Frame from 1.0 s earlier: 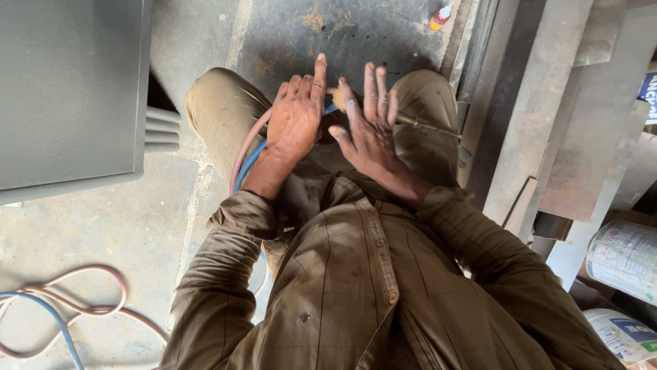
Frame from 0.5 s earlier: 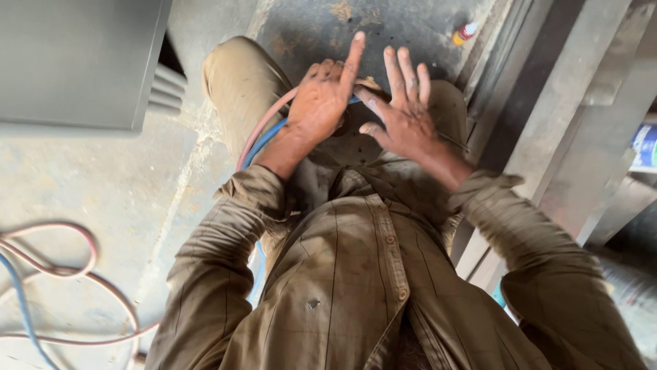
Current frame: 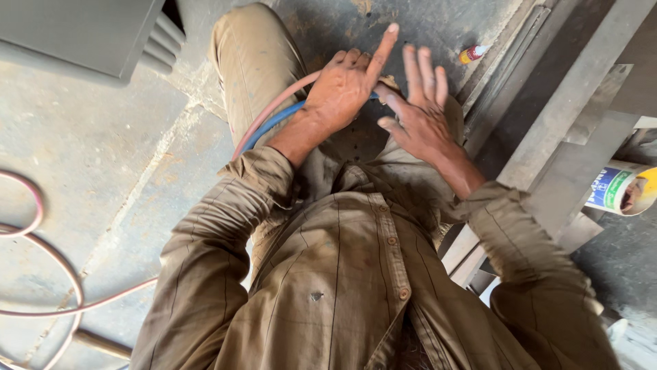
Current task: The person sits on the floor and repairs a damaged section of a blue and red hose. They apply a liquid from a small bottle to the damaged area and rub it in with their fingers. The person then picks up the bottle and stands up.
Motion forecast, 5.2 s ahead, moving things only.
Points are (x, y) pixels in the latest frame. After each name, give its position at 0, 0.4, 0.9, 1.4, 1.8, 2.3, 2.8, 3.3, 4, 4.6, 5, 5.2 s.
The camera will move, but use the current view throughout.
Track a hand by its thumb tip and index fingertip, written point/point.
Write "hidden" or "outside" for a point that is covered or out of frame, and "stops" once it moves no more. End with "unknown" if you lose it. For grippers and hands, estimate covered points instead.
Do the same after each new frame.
brass gas torch with red and blue hoses: (390, 86) (392, 89) (378, 99) (371, 97) (378, 96) (394, 105) (350, 24) (330, 30) (336, 32) stops
small red and yellow glue bottle with white nozzle: (472, 53) (472, 53) (472, 53) (472, 53) (472, 53) (472, 53) (472, 53) (472, 53) (504, 50) (474, 62) (414, 56) (407, 43)
left hand: (355, 79)/(385, 31) (353, 80)/(386, 34) (341, 96)/(346, 70) (340, 90)/(342, 81) (342, 91)/(349, 74) (347, 98)/(350, 77) (300, 23)/outside (277, 36)/(280, 9) (286, 5)/outside (410, 102)/(416, 52) (415, 76)/(420, 30) (422, 64)/(419, 30)
right hand: (377, 117)/(381, 92) (378, 124)/(380, 85) (366, 132)/(390, 88) (348, 122)/(386, 88) (362, 111)/(378, 80) (406, 120)/(427, 90) (388, 43)/(399, 12) (470, 82)/(473, 74) (502, 66)/(508, 62) (479, 68)/(482, 60) (426, 68)/(427, 60) (453, 42)/(451, 36)

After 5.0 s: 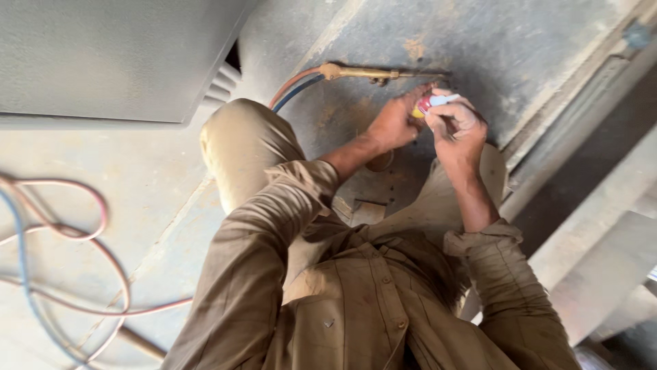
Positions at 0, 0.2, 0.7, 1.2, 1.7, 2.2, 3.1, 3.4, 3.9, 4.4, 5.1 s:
small red and yellow glue bottle with white nozzle: (428, 104) (420, 91) (437, 90) (435, 90) (441, 99) (447, 102) (421, 91) (439, 149) (508, 61) outside hidden
left hand: (426, 122)/(432, 81) (428, 112)/(427, 82) (429, 117)/(430, 80) (426, 118)/(429, 82) (423, 122)/(436, 83) (435, 132)/(437, 107) (424, 112)/(429, 91) (425, 143)/(449, 123) (492, 58)/(523, 18) outside unknown
right hand: (432, 116)/(433, 109) (453, 95)/(452, 89) (484, 74)/(479, 67) (473, 76)/(473, 68) (486, 95)/(482, 87) (505, 97)/(494, 95) (498, 222)/(508, 211) (491, 207)/(497, 199) (491, 155)/(499, 149) (616, 84)/(611, 112) unknown

